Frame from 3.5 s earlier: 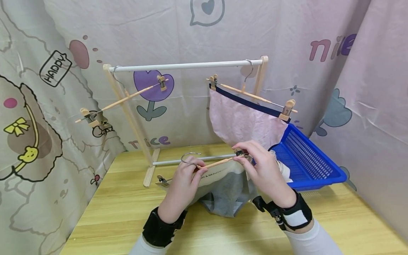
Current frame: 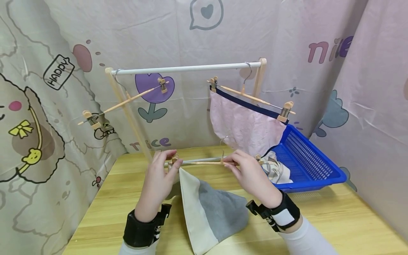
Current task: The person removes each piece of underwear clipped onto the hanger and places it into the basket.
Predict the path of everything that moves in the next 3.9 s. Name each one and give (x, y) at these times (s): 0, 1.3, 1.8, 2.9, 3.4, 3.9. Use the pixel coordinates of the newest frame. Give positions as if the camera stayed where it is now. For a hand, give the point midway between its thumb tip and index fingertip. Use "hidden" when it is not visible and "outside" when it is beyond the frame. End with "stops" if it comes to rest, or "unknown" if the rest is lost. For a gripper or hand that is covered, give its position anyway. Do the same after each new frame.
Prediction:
wooden clip hanger: (221, 163) (227, 166) (228, 167) (231, 166) stops
left hand: (181, 156) (189, 158) (192, 158) (196, 158) stops
right hand: (227, 166) (233, 168) (234, 170) (237, 168) stops

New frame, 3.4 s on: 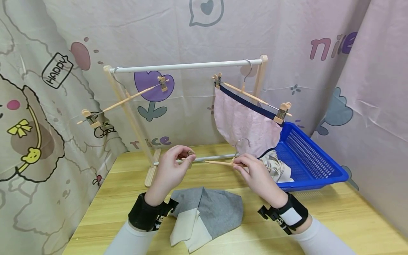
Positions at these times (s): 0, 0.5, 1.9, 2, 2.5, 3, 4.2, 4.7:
grey and cream underwear: (208, 215) (208, 215) (208, 215) (208, 215) (208, 215) (208, 215) (194, 217) (194, 214)
wooden clip hanger: (232, 164) (232, 164) (223, 160) (223, 160) (219, 158) (211, 153) (208, 153) (206, 152)
left hand: (197, 157) (196, 159) (182, 161) (182, 160) (178, 158) (168, 155) (163, 154) (161, 153)
right hand: (237, 166) (238, 166) (229, 162) (228, 162) (226, 160) (205, 187) (192, 224) (195, 220)

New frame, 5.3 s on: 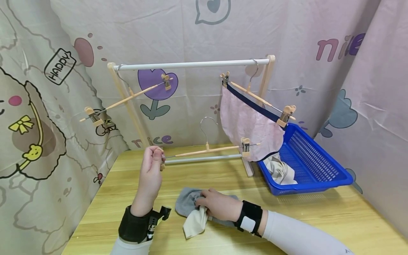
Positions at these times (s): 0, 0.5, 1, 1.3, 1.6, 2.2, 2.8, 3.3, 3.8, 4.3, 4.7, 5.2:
grey and cream underwear: (197, 211) (201, 211) (204, 196) (207, 188) (211, 182) (222, 171) (238, 160) (254, 152) (286, 143) (318, 133) (337, 127) (331, 124)
wooden clip hanger: (208, 150) (203, 147) (198, 142) (194, 139) (192, 138) (189, 136) (185, 133) (182, 133) (180, 131) stops
left hand: (161, 152) (155, 151) (149, 150) (145, 150) (143, 150) (141, 150) (136, 149) (134, 149) stops
right hand: (203, 214) (207, 210) (211, 192) (216, 185) (221, 180) (235, 171) (251, 162) (267, 153) (303, 145) (335, 138) (351, 132) (346, 126)

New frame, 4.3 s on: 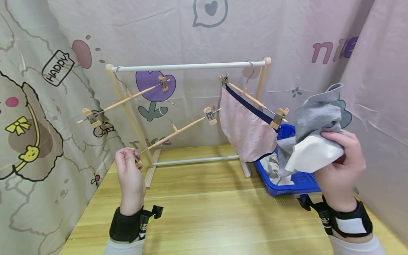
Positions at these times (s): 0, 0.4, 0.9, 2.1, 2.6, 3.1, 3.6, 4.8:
grey and cream underwear: (312, 133) (327, 127) (323, 125) (283, 150) (280, 158) (275, 167) (274, 170) (280, 172)
wooden clip hanger: (176, 132) (175, 131) (175, 132) (174, 132) (174, 132) (171, 132) (170, 131) (165, 119)
left hand: (129, 151) (129, 150) (129, 150) (127, 150) (127, 150) (119, 150) (119, 150) (115, 137)
right hand: (329, 138) (345, 132) (341, 127) (297, 149) (291, 157) (284, 168) (280, 170) (285, 155)

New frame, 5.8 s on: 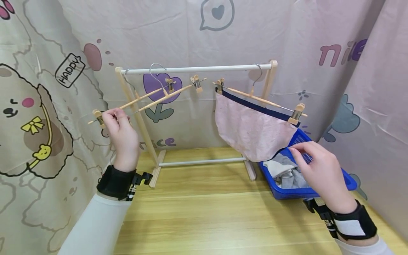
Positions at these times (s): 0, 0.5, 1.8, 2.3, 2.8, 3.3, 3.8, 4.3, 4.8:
left hand: (118, 109) (117, 100) (120, 108) (120, 108) (118, 106) (123, 103) (164, 107) (209, 118) (237, 130)
right hand: (298, 152) (284, 158) (262, 172) (262, 173) (262, 173) (263, 173) (266, 173) (268, 174) (270, 173)

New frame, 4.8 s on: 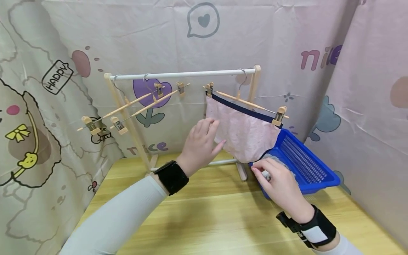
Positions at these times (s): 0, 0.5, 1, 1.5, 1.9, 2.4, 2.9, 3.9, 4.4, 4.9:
pink underwear with navy trim: (242, 128) (242, 128) (242, 128) (242, 128) (246, 143) (240, 146) (239, 147) (232, 127) (230, 126) (227, 123)
wooden clip hanger: (240, 100) (240, 100) (240, 100) (240, 100) (237, 100) (237, 101) (233, 101) (233, 100) (231, 98) (227, 94)
left hand: (225, 131) (245, 120) (258, 114) (264, 115) (265, 119) (262, 123) (249, 118) (226, 120) (219, 117) (214, 115)
right hand: (258, 171) (256, 171) (256, 172) (257, 172) (258, 172) (258, 173) (256, 173) (250, 174) stops

